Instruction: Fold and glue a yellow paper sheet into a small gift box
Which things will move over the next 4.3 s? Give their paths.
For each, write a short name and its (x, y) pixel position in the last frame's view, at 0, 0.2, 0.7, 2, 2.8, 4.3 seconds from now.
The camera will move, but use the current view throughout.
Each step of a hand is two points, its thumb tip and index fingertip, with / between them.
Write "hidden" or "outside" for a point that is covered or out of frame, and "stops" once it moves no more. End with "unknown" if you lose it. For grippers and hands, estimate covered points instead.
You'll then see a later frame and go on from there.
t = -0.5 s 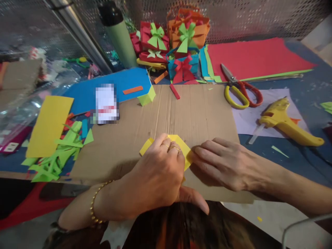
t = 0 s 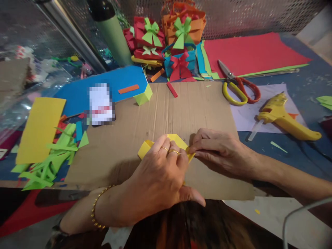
left hand: (219, 216)/(182, 153) (215, 211)/(183, 155) (206, 206)/(184, 155) (205, 207)/(180, 157) (200, 206)/(178, 162) (191, 193)/(178, 159)
right hand: (195, 152)/(188, 155) (192, 151)/(187, 155) (190, 150)/(190, 151) (202, 170)/(188, 159) (204, 173)/(187, 160) (189, 176)/(186, 157)

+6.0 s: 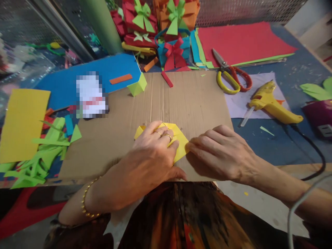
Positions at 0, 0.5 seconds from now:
right hand: (192, 151)/(190, 151) (199, 153)/(186, 151)

